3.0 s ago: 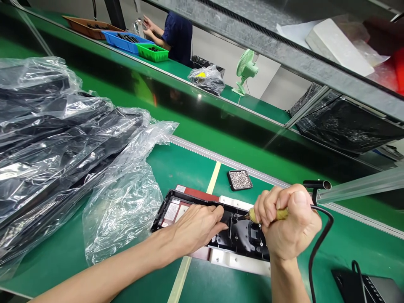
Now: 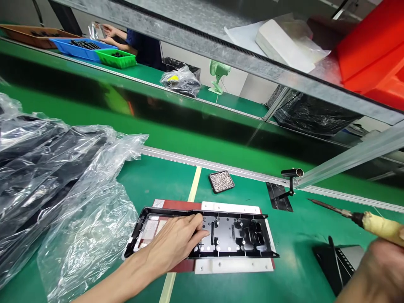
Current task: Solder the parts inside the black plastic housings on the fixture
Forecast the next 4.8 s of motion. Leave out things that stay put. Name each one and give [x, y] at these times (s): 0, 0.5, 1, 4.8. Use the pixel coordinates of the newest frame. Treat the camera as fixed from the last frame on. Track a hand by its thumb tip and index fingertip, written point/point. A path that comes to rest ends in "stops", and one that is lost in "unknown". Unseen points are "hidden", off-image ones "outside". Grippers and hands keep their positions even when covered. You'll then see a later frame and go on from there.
yellow-handled soldering iron: hidden [381, 173] [318, 179] [321, 179]
long black plastic housing: [207, 235] [207, 235] [207, 235] [204, 226]

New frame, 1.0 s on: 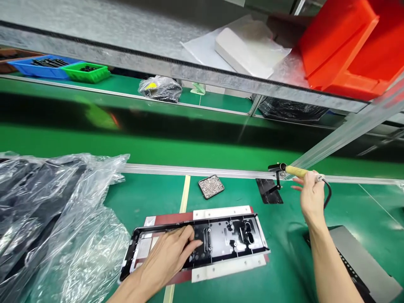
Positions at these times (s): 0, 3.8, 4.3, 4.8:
long black plastic housing: [201, 242] [193, 239] [194, 239] [221, 214]
empty clear plastic bag: [82, 257] hidden hidden [211, 153]
right hand: [313, 172]/[307, 168] [262, 235]/[261, 241] [263, 234]/[263, 241] [283, 230]/[282, 229]

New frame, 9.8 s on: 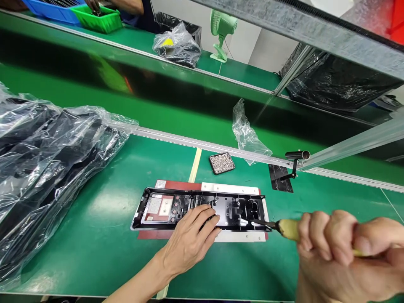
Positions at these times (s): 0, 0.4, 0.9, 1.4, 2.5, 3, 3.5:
yellow-handled soldering iron: [300, 231] [275, 228] [266, 225] [263, 223] [263, 224] hidden hidden
empty clear plastic bag: [247, 136] [247, 136] [247, 136] [247, 136] [251, 136] [246, 131] [221, 123]
left hand: [215, 229]/[220, 219] [216, 230]/[220, 219] [215, 230]/[220, 220] [216, 231]/[219, 219] [252, 164]/[251, 160] [245, 149]/[244, 145] [215, 139]/[217, 134]
right hand: outside/[345, 256] [334, 221]/[307, 246] [302, 218]/[295, 242] [300, 224]/[287, 234] [302, 228]/[290, 244] unknown

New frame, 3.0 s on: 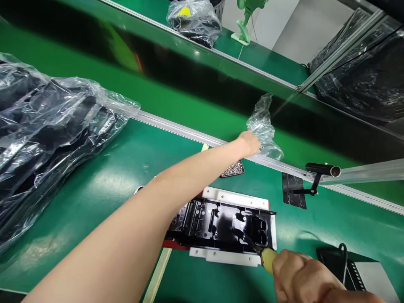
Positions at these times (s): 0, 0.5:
empty clear plastic bag: [263, 130] [235, 118]
left hand: [259, 152]/[257, 147] [226, 137]/[229, 131]

